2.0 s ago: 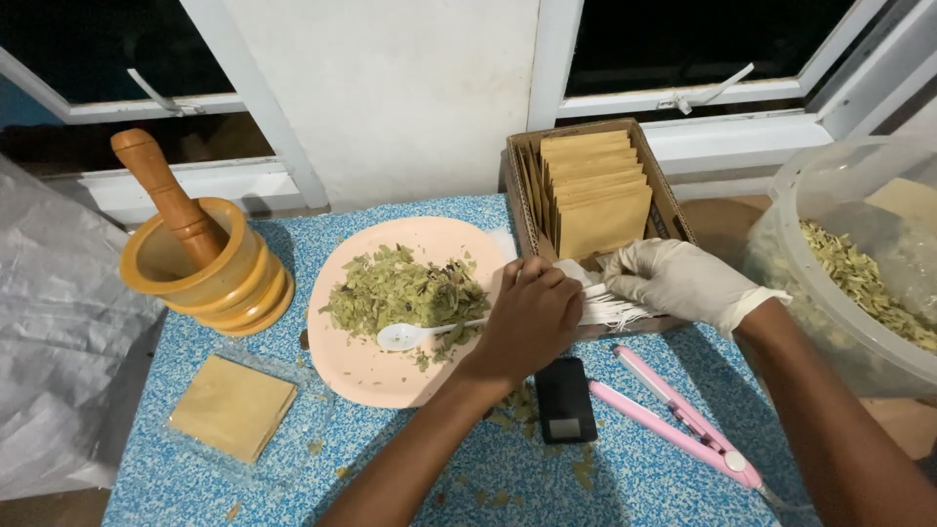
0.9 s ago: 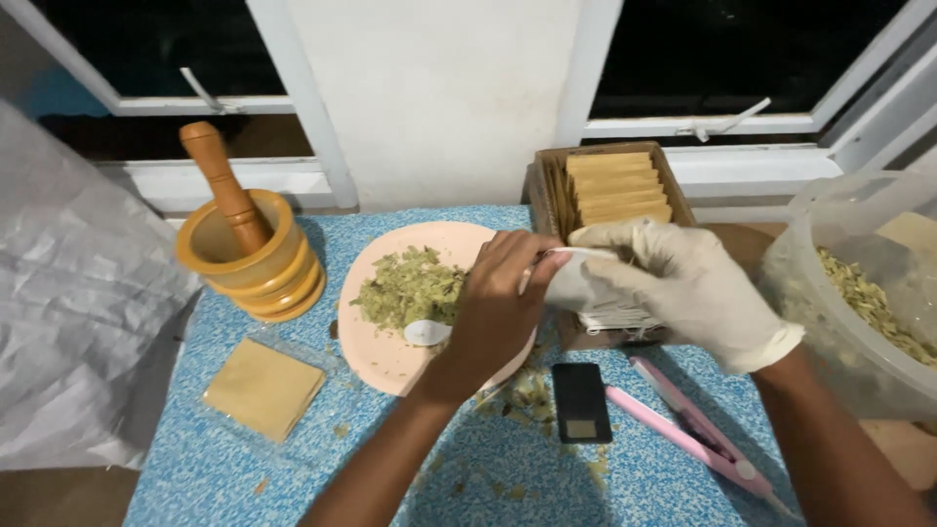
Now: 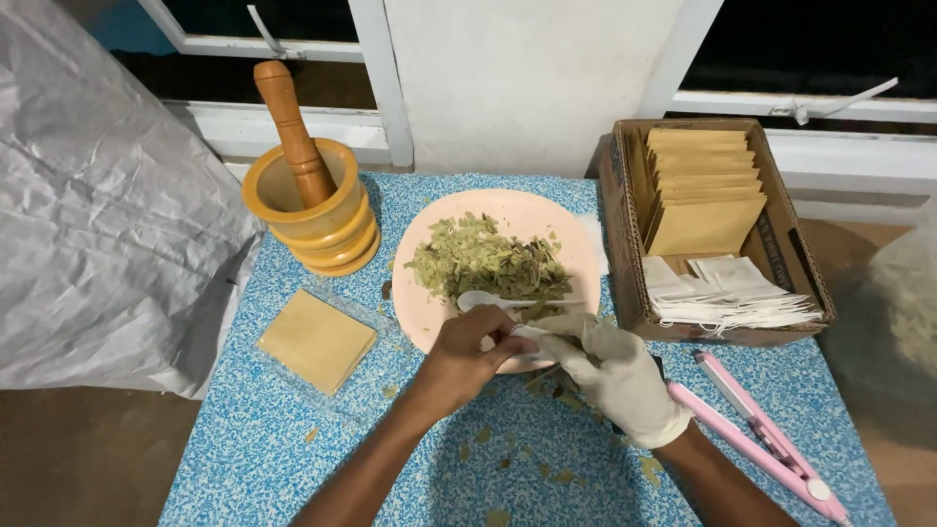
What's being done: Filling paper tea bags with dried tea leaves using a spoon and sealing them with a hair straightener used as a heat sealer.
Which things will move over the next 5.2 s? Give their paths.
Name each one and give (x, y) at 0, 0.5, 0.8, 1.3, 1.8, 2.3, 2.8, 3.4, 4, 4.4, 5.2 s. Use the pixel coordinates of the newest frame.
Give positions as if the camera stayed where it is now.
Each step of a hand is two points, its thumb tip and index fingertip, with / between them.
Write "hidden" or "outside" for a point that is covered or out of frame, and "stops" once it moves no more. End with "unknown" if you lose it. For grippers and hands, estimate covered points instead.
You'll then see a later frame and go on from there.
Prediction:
left hand: (526, 340)/(515, 342) (540, 345)/(518, 352) (538, 347)/(516, 355) (530, 330)/(532, 327) (532, 331)/(533, 330) (535, 338)/(534, 335) (534, 343)/(523, 342) (538, 339)/(535, 343) (535, 339)/(538, 339) (537, 336)/(539, 342) (524, 321)/(530, 322)
right hand: (555, 344)/(544, 331) (536, 340)/(532, 323) (531, 341)/(526, 329) (560, 336)/(545, 331) (554, 357)/(537, 348) (551, 362)/(537, 360) (555, 354)/(543, 349) (539, 345)/(521, 337) (546, 340)/(544, 323) (561, 329)/(559, 339) (551, 350)/(542, 305)

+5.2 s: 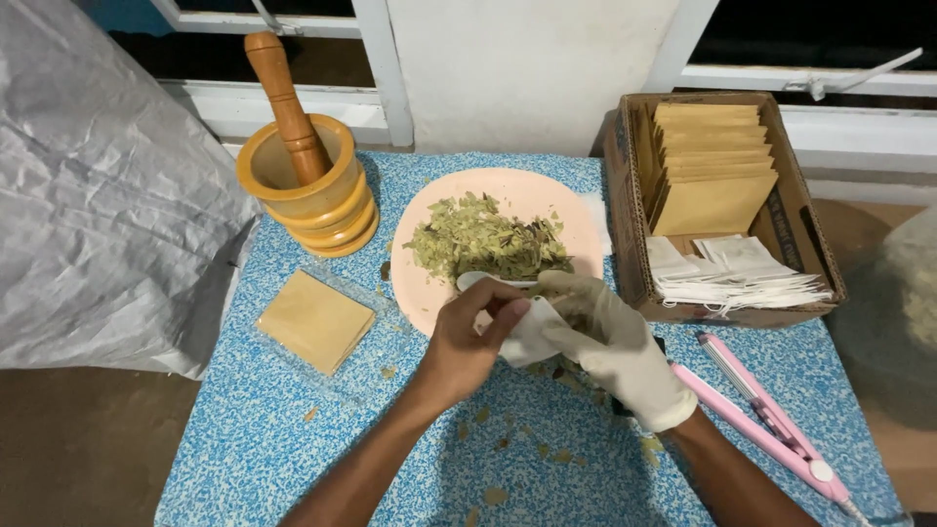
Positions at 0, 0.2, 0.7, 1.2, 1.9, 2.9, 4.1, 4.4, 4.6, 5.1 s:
white paper tea bag: (531, 331) (537, 332) (554, 336) (554, 318) (550, 329) (559, 344) (550, 341) (551, 343) (552, 341) (548, 333)
left hand: (522, 300)/(529, 300) (526, 306)/(532, 306) (536, 323)/(539, 322) (523, 300)/(535, 289) (540, 317)/(538, 310) (551, 334)/(542, 322) (544, 329)/(539, 324) stops
right hand: (549, 329)/(542, 283) (548, 311)/(534, 292) (559, 309)/(552, 299) (563, 306)/(551, 303) (551, 312)/(544, 298) (554, 313)/(548, 295) (546, 321)/(546, 301) (539, 319)/(544, 297) (543, 319)/(545, 297) (548, 330)/(553, 306)

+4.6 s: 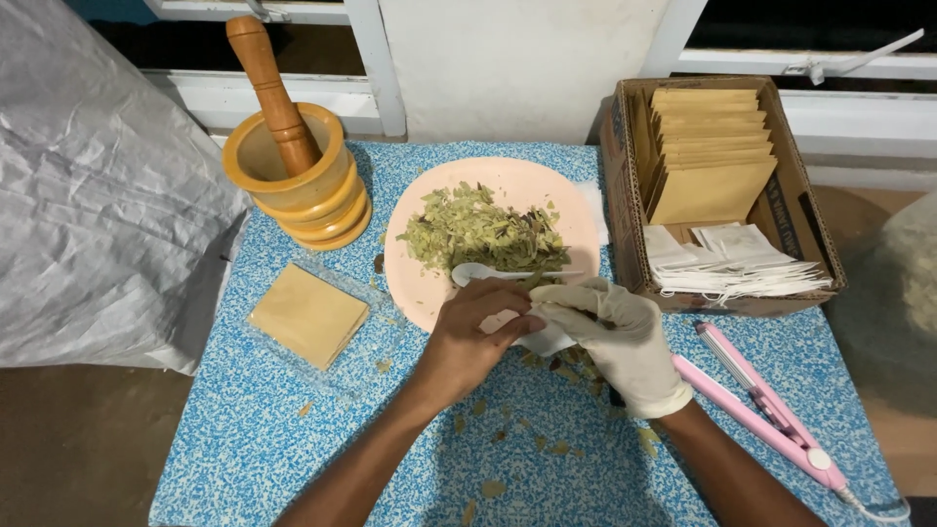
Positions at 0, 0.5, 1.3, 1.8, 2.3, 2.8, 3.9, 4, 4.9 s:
white paper tea bag: (548, 334) (544, 325) (551, 315) (548, 314) (541, 322) (544, 341) (547, 351) stops
pink hair straightener: (763, 411) (763, 411) (732, 384) (733, 384) (607, 308) (584, 319) (579, 326) stops
left hand: (541, 316)/(532, 310) (536, 317)/(533, 310) (531, 317)/(529, 304) (528, 311)/(533, 306) (530, 310)/(534, 305) (528, 329)/(536, 324) (535, 334)/(544, 321) stops
right hand: (538, 311)/(539, 288) (543, 322)/(548, 297) (691, 395)/(739, 338) (713, 402)/(726, 337) (595, 333)/(614, 291) (576, 348)/(605, 309) (565, 353)/(584, 327) (564, 353)/(585, 325) (572, 352)/(586, 338)

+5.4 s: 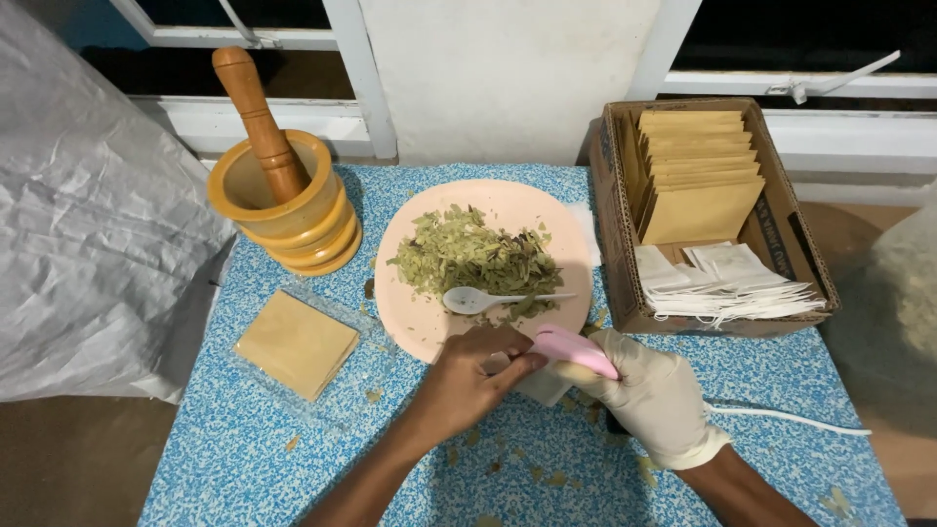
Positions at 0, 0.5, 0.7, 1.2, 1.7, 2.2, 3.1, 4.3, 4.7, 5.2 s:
right hand: (570, 383)/(585, 354) (573, 373)/(576, 355) (567, 373)/(580, 359) (566, 374)/(611, 382) (565, 376)/(585, 361) (566, 376)/(598, 367) (561, 376)/(598, 360) (572, 370)/(587, 363) (570, 375)/(590, 360) (570, 374)/(596, 364)

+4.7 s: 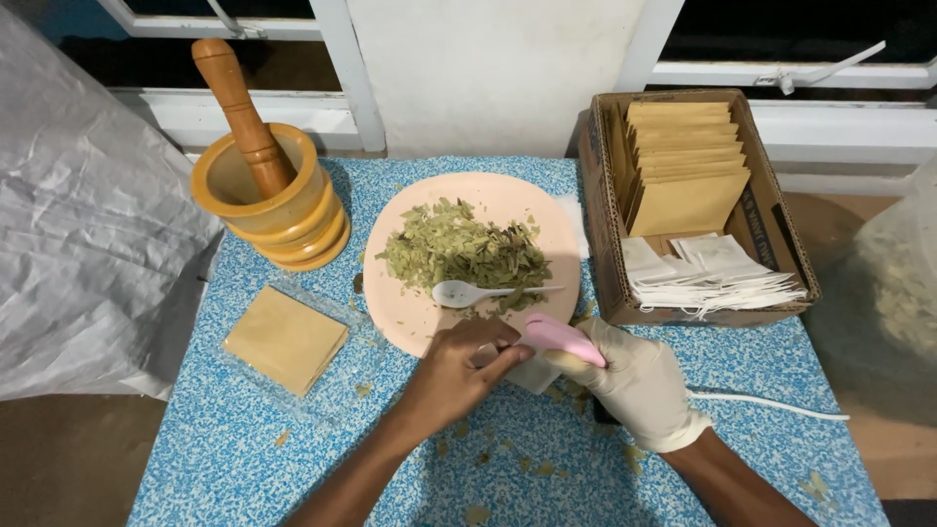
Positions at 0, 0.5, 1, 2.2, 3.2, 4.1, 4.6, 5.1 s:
right hand: (558, 368)/(579, 352) (559, 367)/(584, 356) (555, 366)/(589, 364) (559, 366)/(581, 349) (561, 361)/(593, 360) (557, 363)/(600, 360) (557, 358)/(589, 355) (557, 363)/(589, 356)

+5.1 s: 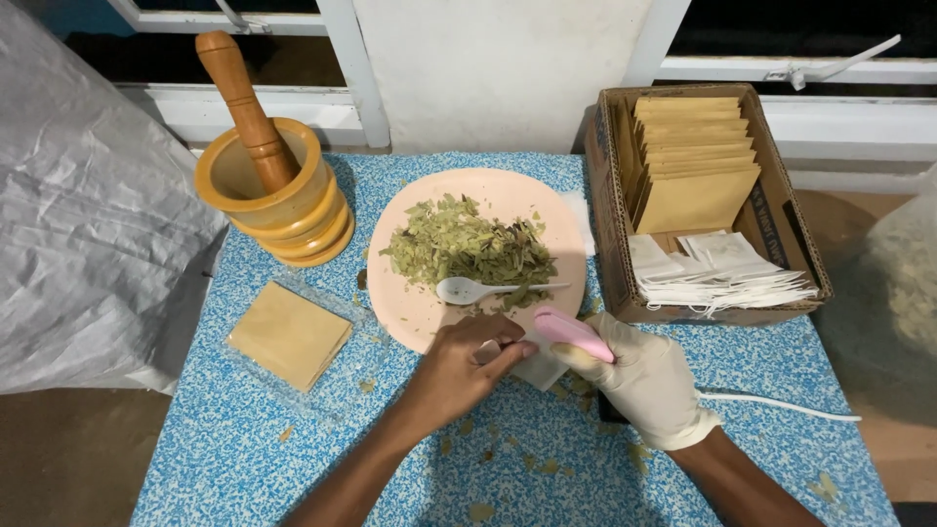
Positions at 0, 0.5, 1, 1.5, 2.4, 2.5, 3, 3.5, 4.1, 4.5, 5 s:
left hand: (527, 345)/(528, 340) (526, 345)/(527, 341) (525, 344)/(526, 342) (526, 348)/(527, 342) (531, 355)/(525, 329) (533, 359)/(533, 328) (538, 372)/(543, 352) (539, 364)/(544, 345) (531, 362)/(542, 346) (540, 369)/(548, 345) (528, 347)/(531, 340)

